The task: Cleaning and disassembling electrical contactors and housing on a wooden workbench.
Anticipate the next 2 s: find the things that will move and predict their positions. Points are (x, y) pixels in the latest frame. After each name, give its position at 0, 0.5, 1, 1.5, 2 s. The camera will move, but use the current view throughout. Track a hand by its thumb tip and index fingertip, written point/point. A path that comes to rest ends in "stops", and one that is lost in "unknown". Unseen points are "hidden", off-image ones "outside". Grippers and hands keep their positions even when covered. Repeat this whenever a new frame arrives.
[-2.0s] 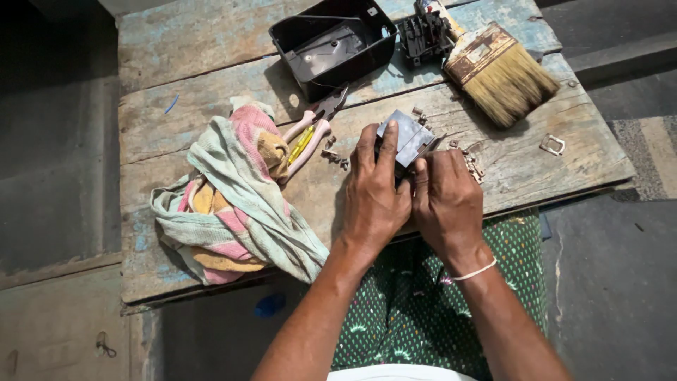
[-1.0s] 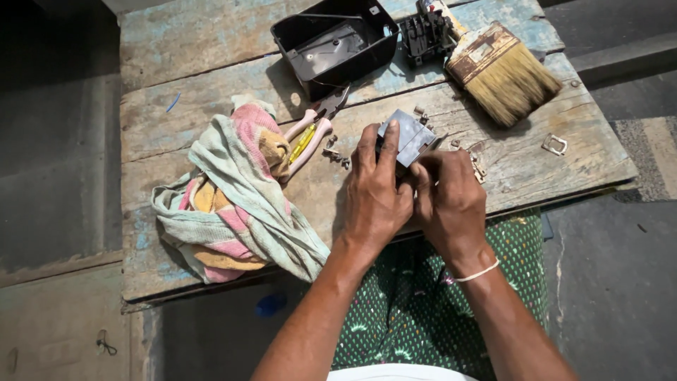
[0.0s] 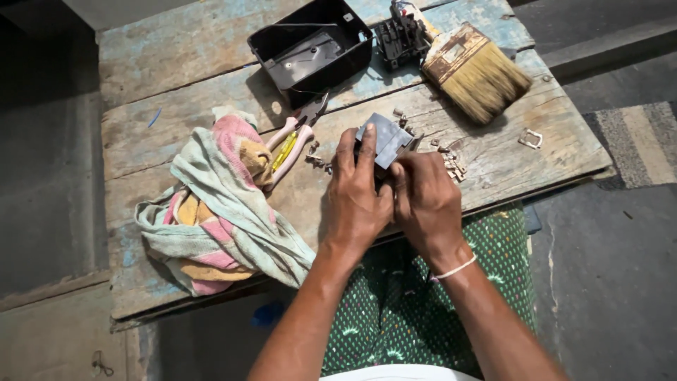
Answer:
grey and black contactor body: (384, 144) (385, 145) (386, 130) (318, 111) (330, 129)
left hand: (385, 186)/(367, 125) (395, 182)/(366, 126) (400, 154)/(360, 106) (317, 114)/(281, 87) (328, 134)/(295, 112)
right hand: (396, 164)/(403, 159) (426, 148)/(432, 147) (439, 149)/(448, 142) (436, 144)/(439, 135) (431, 149)/(424, 132)

